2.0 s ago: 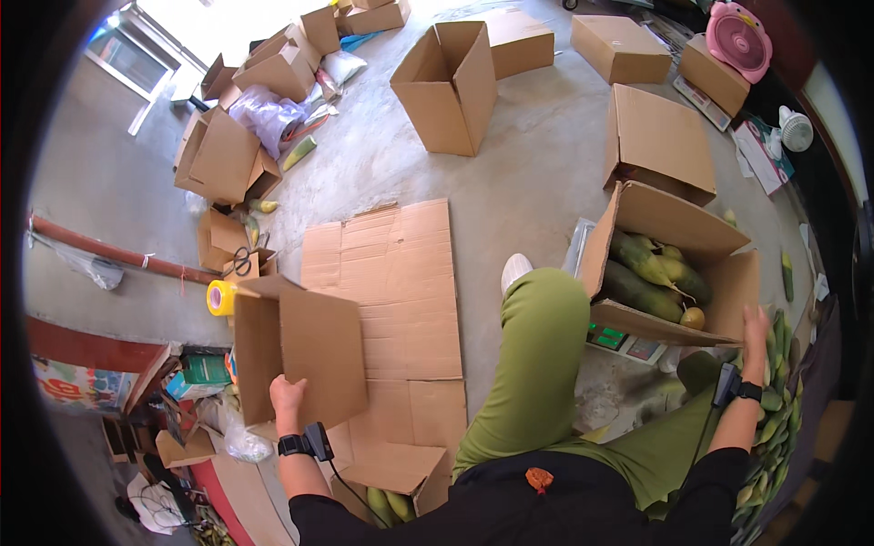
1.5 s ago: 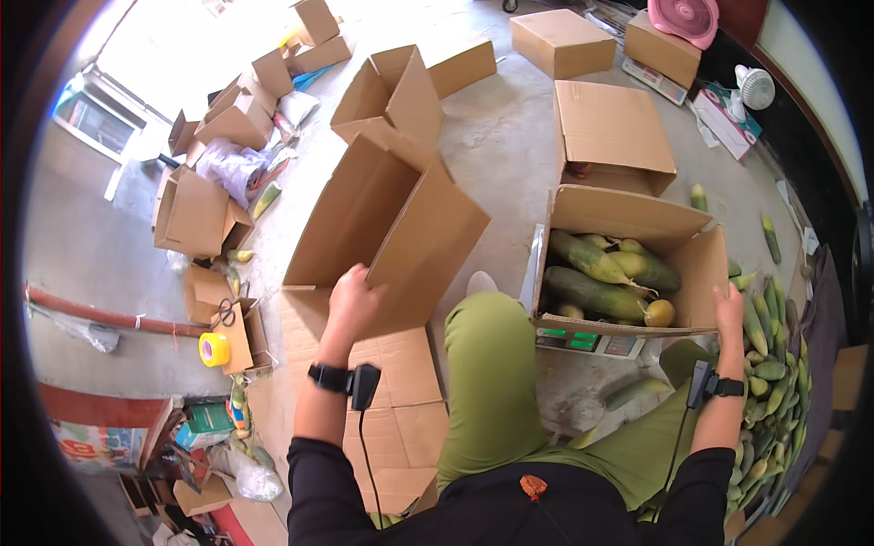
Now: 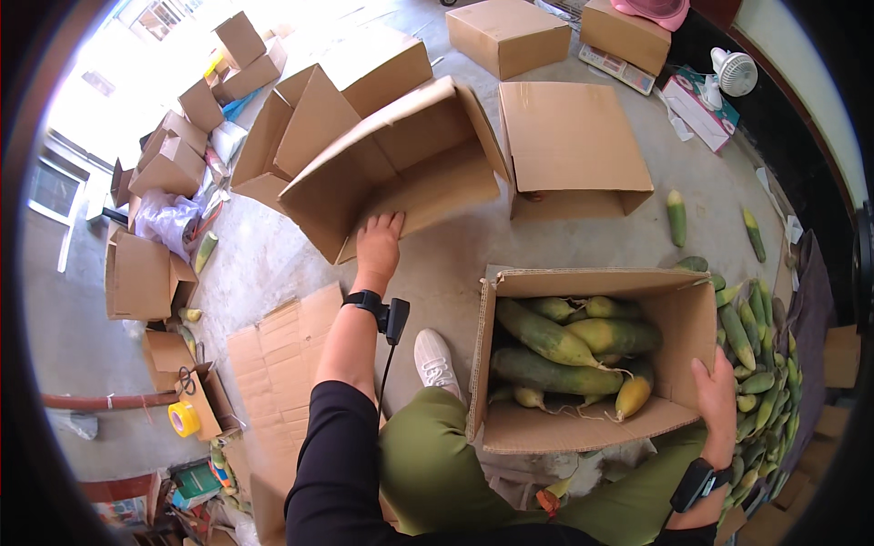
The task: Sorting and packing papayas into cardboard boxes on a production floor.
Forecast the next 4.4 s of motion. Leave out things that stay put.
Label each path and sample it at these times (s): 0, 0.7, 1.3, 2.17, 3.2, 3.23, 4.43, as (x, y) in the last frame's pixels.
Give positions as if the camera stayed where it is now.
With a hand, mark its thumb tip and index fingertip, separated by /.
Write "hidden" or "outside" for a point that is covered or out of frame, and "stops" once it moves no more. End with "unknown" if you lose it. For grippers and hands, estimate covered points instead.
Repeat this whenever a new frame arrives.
empty cardboard box: (396, 167) (418, 190) (423, 170) stops
empty cardboard box: hidden hidden hidden outside (296, 491) (295, 482) (421, 118)
left hand: (391, 238)/(398, 216) (399, 240)/(412, 246) (410, 262)/(407, 254) (455, 416)/(441, 368) (281, 492)/(280, 487) (277, 483)/(277, 477) (441, 164)/(436, 166)
right hand: (698, 364)/(703, 346) (695, 362)/(702, 343) (696, 358)/(702, 342) (706, 319)/(705, 309) (698, 330)/(701, 322) (698, 332)/(701, 323) (692, 356)/(697, 344)

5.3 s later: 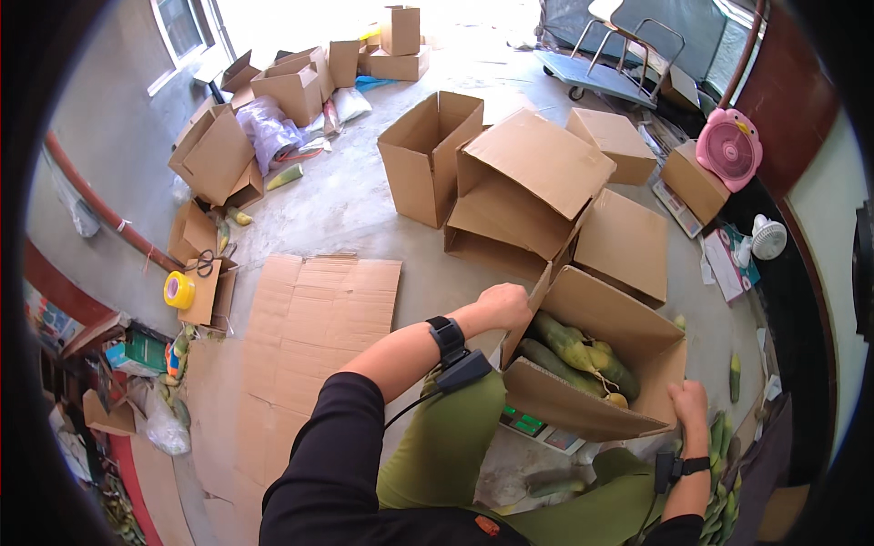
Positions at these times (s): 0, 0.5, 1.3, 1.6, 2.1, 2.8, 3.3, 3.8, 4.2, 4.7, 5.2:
cardboard box full of green produce: (594, 355) (532, 289) (292, 466) (304, 501) (304, 501) (304, 501) hidden hidden hidden hidden hidden
open cardboard box: hidden hidden (150, 455) (150, 455) (197, 405) (460, 263) (657, 356) (626, 375) (624, 379) (621, 368) (618, 361)
small green papaya: hidden hidden hidden hidden hidden hidden hidden hidden (634, 496) (596, 486) (602, 483)
left hand: (524, 314)/(513, 313) (438, 269)/(427, 271) (242, 490)/(237, 494) (233, 508)/(228, 508) (220, 434)/(222, 436) (354, 320)/(347, 318) (592, 374)/(592, 364) (576, 403)/(577, 398) (579, 402)/(590, 392) (577, 400)/(588, 391) (583, 411)/(586, 405)
right hand: (671, 388)/(677, 393) (650, 307)/(663, 318) (348, 441)/(360, 437) (345, 461)/(352, 459) (462, 389)/(461, 388) (645, 387)/(640, 387) (685, 398)/(684, 393) (694, 419)/(693, 412) (693, 456)/(690, 451) (585, 499)/(590, 502) (591, 485)/(609, 485)

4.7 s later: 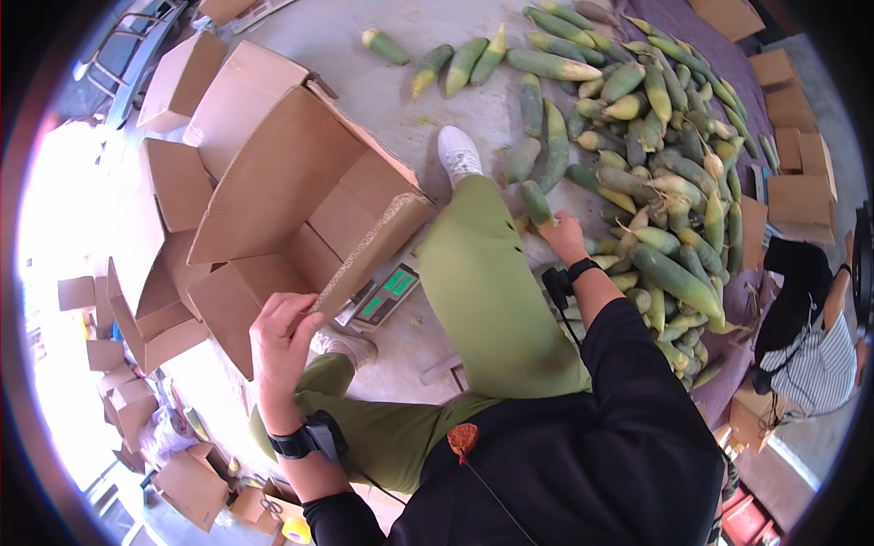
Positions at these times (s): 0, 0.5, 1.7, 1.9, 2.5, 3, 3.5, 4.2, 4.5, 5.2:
small green papaya: (537, 203) (536, 194) (265, 276) (279, 271) (329, 276) (335, 267) stops
half-yellow green papaya: hidden hidden hidden hidden (575, 221) (575, 221) (575, 221) (573, 197) (586, 150) (306, 290)
left hand: (316, 315)/(310, 295) (331, 312)/(326, 303) (281, 318)/(237, 270) (279, 312)/(251, 273) (320, 303)/(304, 265) (318, 304)/(314, 275) (314, 303)/(306, 273) (314, 299)/(306, 271) (308, 290)/(294, 258) (306, 326)/(275, 277)
right hand: (547, 224)/(555, 216) (533, 208)/(545, 185) (272, 279)/(275, 212) (314, 252)/(309, 187) (566, 248)/(572, 233) (542, 228)/(539, 212) (525, 239)/(519, 230) (571, 198)/(570, 184) (633, 139)/(638, 121) (354, 238)/(346, 176)

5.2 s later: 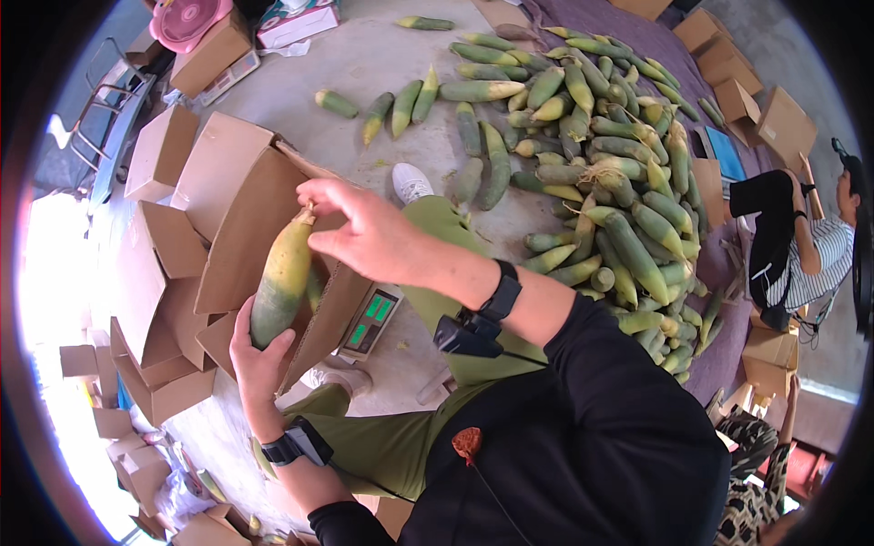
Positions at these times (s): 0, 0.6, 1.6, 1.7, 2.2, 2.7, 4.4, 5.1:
half-yellow green papaya: (283, 277) hidden (329, 282) stops
green papaya with stringy roots: hidden hidden (621, 191) (608, 177) (275, 220) (268, 314) (302, 254) (302, 254)
large long green papaya: (635, 257) (635, 257) (635, 257) (635, 257) (635, 257) (635, 257) (656, 230) (327, 100)
left hand: (290, 333)/(262, 295) (301, 320)/(293, 295) (316, 334)/(308, 312) (310, 334)/(302, 311) (288, 337)/(232, 297) (243, 332)/(251, 316) (273, 314)/(271, 301) (259, 315)/(226, 294)
right hand: (315, 236)/(305, 193) (576, 195)/(577, 182) (637, 165)/(627, 178) (628, 146)/(619, 161) (264, 225)/(261, 226) (252, 291)/(255, 283) (616, 232)/(626, 206) (416, 42)/outside

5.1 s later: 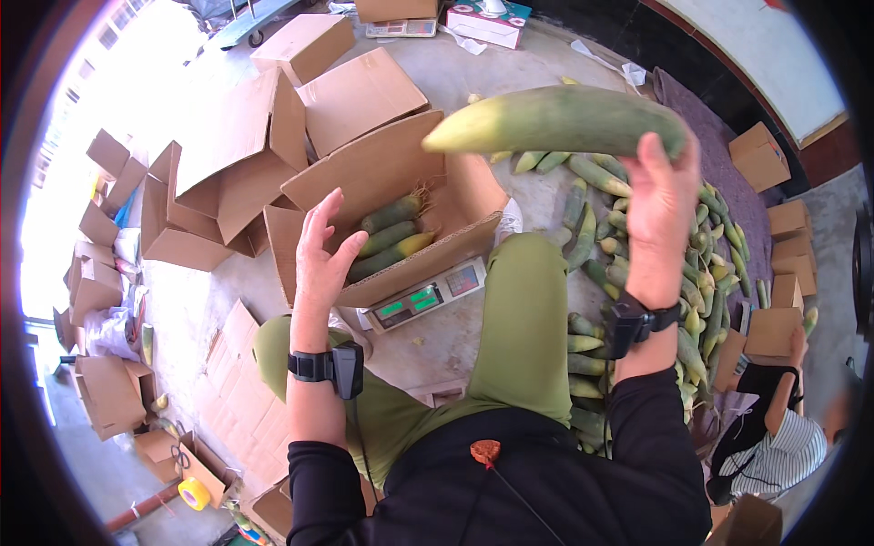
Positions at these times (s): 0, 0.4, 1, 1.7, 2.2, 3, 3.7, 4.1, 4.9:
large long green papaya: (557, 123) (410, 193) (406, 242) (403, 265) stops
slender green papaya with yellow tip: hidden hidden (578, 338) (578, 338) (582, 341) (625, 205) (385, 247) (377, 244) (406, 229)
left hand: (359, 233)/(341, 195) (357, 269)/(338, 213) (368, 268)/(361, 231) (360, 248)/(359, 227) (367, 259)/(367, 236) (372, 249)/(369, 220) (380, 259)/(364, 230) (367, 243)/(359, 238) (347, 237)/(349, 223)
right hand: (643, 137)/(661, 114) (480, 149)/(485, 136) (598, 309)/(601, 305) (552, 352)/(551, 337) (547, 339)/(546, 337) (610, 220)/(636, 196) (408, 261)/(392, 225) (408, 258)/(406, 225) (572, 341)/(572, 336)

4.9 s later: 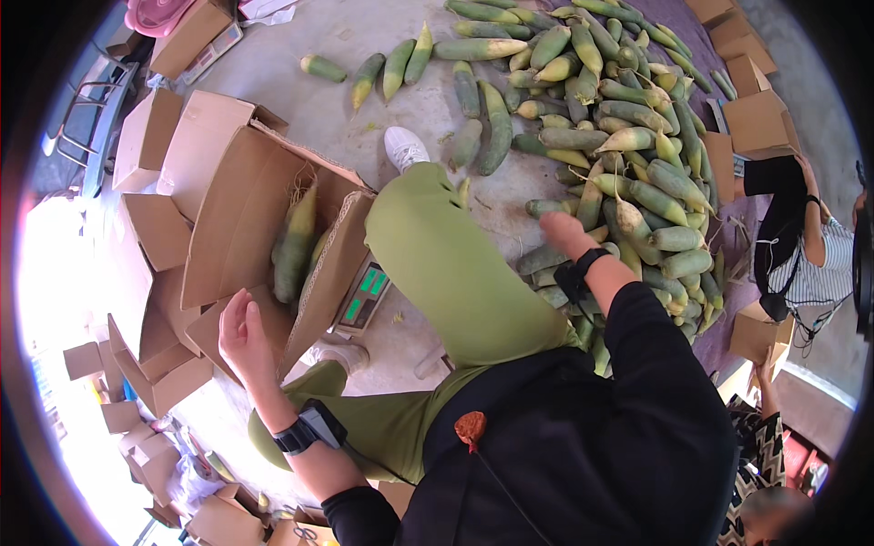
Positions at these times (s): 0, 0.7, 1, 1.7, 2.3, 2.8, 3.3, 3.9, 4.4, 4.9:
thick dark green papaya: (542, 259) (538, 270) (545, 244) (301, 171) (296, 269) (309, 261) stops
left hand: (248, 306)/(242, 292) (254, 302)/(251, 290) (255, 297)/(250, 287) (256, 304)/(226, 281) (221, 342)/(193, 335) (358, 343)/(350, 331) (417, 345)/(419, 327) (452, 372)/(457, 353) (438, 355)/(440, 337) (455, 360)/(462, 334)
right hand: (544, 230)/(542, 223) (550, 253)/(548, 250) (556, 260)/(551, 230) (339, 177)/(269, 133) (313, 274)/(268, 265) (295, 286)/(292, 281) (372, 371)/(360, 362) (371, 402)/(380, 386) (369, 371)/(365, 364) (386, 370)/(376, 368)

